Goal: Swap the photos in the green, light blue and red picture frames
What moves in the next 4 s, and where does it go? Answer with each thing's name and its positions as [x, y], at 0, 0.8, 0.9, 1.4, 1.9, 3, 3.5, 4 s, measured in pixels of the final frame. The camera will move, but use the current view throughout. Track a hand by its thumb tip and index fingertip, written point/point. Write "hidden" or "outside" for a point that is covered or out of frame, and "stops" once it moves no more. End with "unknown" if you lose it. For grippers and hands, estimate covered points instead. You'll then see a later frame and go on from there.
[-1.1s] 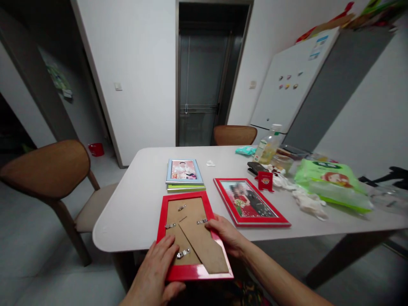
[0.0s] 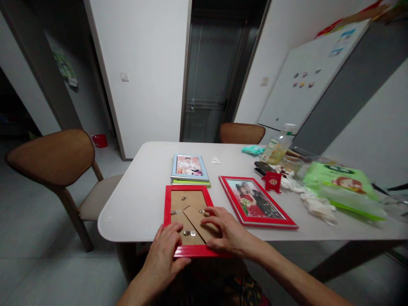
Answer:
left hand: [185, 259]/[183, 249] [185, 262]/[186, 244] [184, 260]/[185, 235] [183, 262]/[185, 234] [183, 260]/[184, 229] [183, 262]/[185, 232] [185, 258]/[186, 246] [184, 258]/[183, 247]
right hand: [205, 245]/[199, 226] [206, 212]/[204, 216] [207, 212]/[205, 216] [184, 198]/[184, 200] [185, 190]/[187, 192] [176, 208]/[171, 209] [176, 209]/[174, 212] [190, 240]/[188, 245]

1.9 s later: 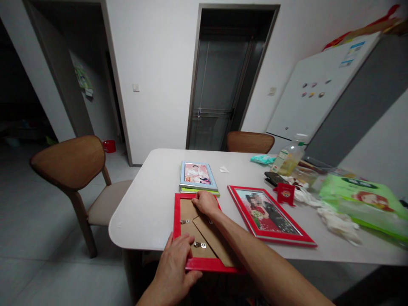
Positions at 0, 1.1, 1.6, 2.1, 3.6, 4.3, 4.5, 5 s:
red picture frame with purple wedding photo: [203, 231] [201, 231] [200, 229] [201, 227] [269, 204] [269, 211] stops
left hand: [194, 274]/[195, 240] [195, 275]/[196, 243] [197, 272]/[198, 258] [195, 271]/[194, 260] [265, 217]/[255, 200] [221, 211]/[213, 199] [202, 202]/[196, 198] [201, 196]/[202, 198]
right hand: [195, 200]/[197, 201] [186, 218]/[182, 219] [187, 218]/[184, 221] [202, 252]/[199, 257] [285, 202]/[277, 199] [236, 196]/[232, 187] [205, 194]/[202, 184] [201, 203]/[199, 197]

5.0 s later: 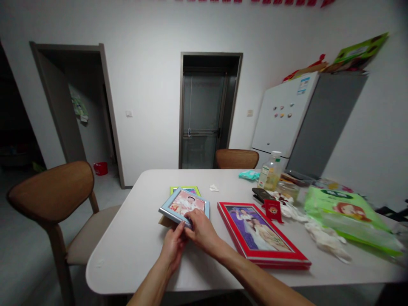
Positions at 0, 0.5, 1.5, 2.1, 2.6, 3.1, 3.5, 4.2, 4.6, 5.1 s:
light blue picture frame: [186, 207] [200, 231] [192, 260] stops
brown backing board with stand: hidden [200, 234] [191, 259] stops
left hand: [185, 221]/[188, 223] [189, 261]/[195, 234] outside/[186, 296] outside/[186, 296] outside/[185, 296] outside/[186, 295] outside/[187, 292] outside/[189, 287] outside/[187, 279] outside/[186, 272]
right hand: [187, 229]/[185, 222] [218, 220]/[205, 212] [211, 252]/[204, 245] [198, 240]/[196, 243] [183, 234]/[181, 234] [182, 239]/[178, 232] [173, 255]/[171, 252] [200, 286]/[178, 276] [193, 289]/[190, 287] [191, 275]/[189, 261]

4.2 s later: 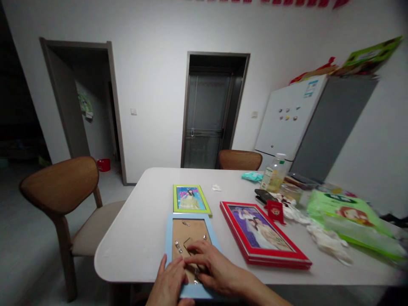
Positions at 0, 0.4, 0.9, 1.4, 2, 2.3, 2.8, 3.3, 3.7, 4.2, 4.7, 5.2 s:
light blue picture frame: [195, 253] [197, 253] [198, 253] [197, 252] [202, 247] [202, 247] [205, 253] [208, 247] [205, 253] [204, 255] [204, 254] [201, 258]
brown backing board with stand: [194, 250] [195, 249] [196, 250] [196, 248] [180, 241] [144, 241] [143, 245] [139, 246] stops
pink photo with cream backing card: hidden hidden hidden hidden [202, 225] [202, 225] [204, 251] [195, 230] [166, 245] [173, 251] [172, 249] [178, 225]
left hand: [185, 303]/[193, 278] [184, 303]/[191, 271] [185, 302]/[190, 265] [187, 300]/[191, 261] [168, 242]/[164, 227] [134, 240]/[130, 230] [138, 244]/[137, 229] [191, 253]/[196, 229] [150, 254]/[147, 243] [159, 279]/[159, 258] [158, 280]/[173, 257] [163, 236]/[168, 229]
right hand: [204, 277]/[183, 267] [197, 280]/[194, 278] [195, 268]/[193, 254] [198, 258]/[193, 246] [184, 250]/[181, 237] [197, 240]/[194, 228] [221, 238]/[217, 220] [215, 231]/[218, 211] [222, 244]/[219, 229] [219, 247]/[215, 231] [219, 246]/[215, 231] [202, 241]/[199, 230]

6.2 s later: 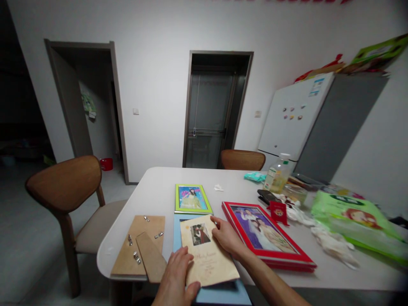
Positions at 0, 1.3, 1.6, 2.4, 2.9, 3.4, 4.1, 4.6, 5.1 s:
light blue picture frame: [204, 257] [203, 255] [203, 253] [204, 257] [203, 261] [196, 252] stops
brown backing board with stand: [141, 245] [141, 245] [141, 245] [141, 245] [141, 245] [134, 239] [135, 245] [180, 247] [195, 251]
pink photo with cream backing card: [206, 250] [201, 252] [201, 251] [202, 253] [202, 256] [195, 251] [195, 251] [195, 251] hidden
left hand: [190, 284]/[194, 258] outside/[202, 285] outside/[199, 282] outside/[201, 286] outside/[186, 279] [129, 273]/[138, 254] [124, 272]/[128, 249] [181, 279]/[178, 246] [189, 280]/[193, 262]
right hand: [215, 231]/[209, 216] [202, 239]/[201, 229] [219, 271]/[207, 243] [204, 245]/[205, 231] [200, 237]/[202, 229] [132, 272]/[142, 250] [140, 264]/[144, 238] [208, 262]/[196, 244] [215, 271]/[206, 260]

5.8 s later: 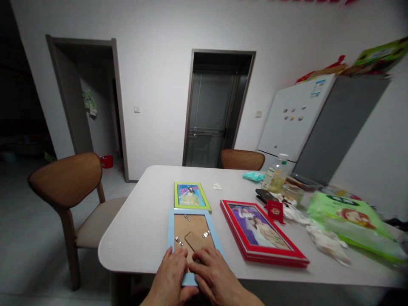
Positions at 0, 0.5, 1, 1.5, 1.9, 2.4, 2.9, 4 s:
left hand: [192, 293]/[192, 269] [191, 293]/[190, 257] [191, 293]/[191, 258] [190, 291]/[193, 254] [192, 294]/[191, 265] [193, 299]/[192, 275] [193, 297]/[193, 263] [196, 288]/[204, 268]
right hand: [199, 275]/[192, 272] [203, 256]/[194, 246] [206, 240]/[206, 246] [185, 240]/[184, 244] [181, 244]/[179, 249] [184, 248]/[176, 250] [191, 222]/[191, 227] [213, 207]/[210, 209]

